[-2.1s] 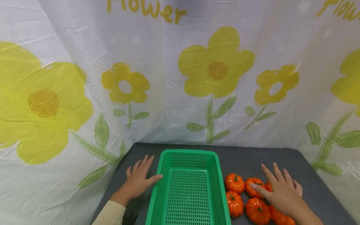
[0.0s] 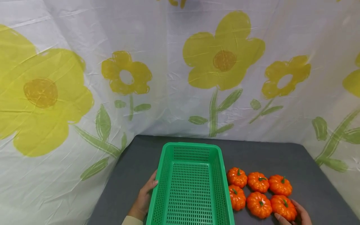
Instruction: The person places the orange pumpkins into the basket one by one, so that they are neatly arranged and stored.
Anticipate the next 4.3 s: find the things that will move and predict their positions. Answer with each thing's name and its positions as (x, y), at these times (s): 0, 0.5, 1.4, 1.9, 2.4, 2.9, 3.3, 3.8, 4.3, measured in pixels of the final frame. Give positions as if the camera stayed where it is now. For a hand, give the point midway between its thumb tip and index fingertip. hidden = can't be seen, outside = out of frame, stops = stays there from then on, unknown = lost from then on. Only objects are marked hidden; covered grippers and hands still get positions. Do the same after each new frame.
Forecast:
small orange pumpkin: (283, 208) (287, 209) (285, 203) (262, 194) (238, 189) (226, 176) (216, 166) (205, 160) (198, 157)
right hand: (282, 203) (288, 205) (283, 196) (260, 189) (236, 184) (223, 176) (214, 168) (201, 161) (192, 157)

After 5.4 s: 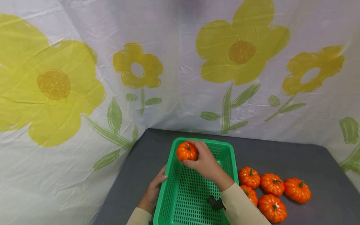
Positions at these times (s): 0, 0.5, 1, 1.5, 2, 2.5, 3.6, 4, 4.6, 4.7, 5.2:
small orange pumpkin: (187, 153) (187, 154) (186, 160) (187, 161) stops
right hand: (182, 150) (183, 152) (182, 158) (183, 160) (184, 161) (186, 159) (189, 147) (197, 140) (205, 142) (207, 142) (219, 145)

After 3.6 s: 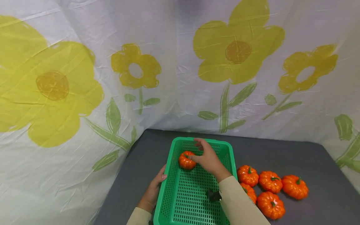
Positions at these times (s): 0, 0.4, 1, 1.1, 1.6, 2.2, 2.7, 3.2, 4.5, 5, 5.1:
right hand: (188, 146) (195, 139) (204, 141) (206, 141) (217, 143) (235, 152) (252, 160) (256, 171) (281, 193) unknown

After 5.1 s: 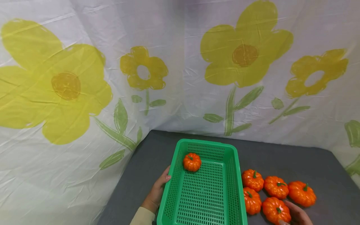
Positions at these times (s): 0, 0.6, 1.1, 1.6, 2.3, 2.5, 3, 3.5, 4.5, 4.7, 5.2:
small orange pumpkin: (276, 211) (277, 212) (277, 211) (282, 210) (283, 209) (282, 206) (280, 202) (273, 197) (250, 186) (246, 184) (234, 182)

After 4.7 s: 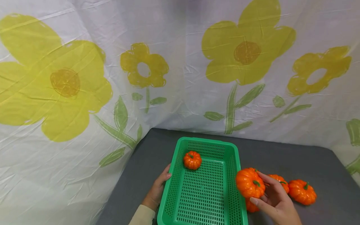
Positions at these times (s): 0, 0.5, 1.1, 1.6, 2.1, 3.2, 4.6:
small orange pumpkin: (250, 184) (240, 182) (230, 175) (230, 167) (222, 162) (210, 148) (207, 152)
right hand: (252, 183) (241, 182) (232, 175) (231, 168) (224, 163) (211, 149) (205, 150)

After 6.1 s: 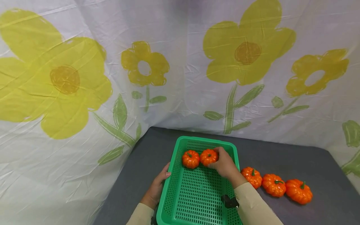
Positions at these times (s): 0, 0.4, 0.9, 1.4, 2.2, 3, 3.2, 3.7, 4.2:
right hand: (208, 157) (208, 158) (209, 160) (207, 159) (209, 146) (218, 143) (219, 144) (228, 143) (238, 147)

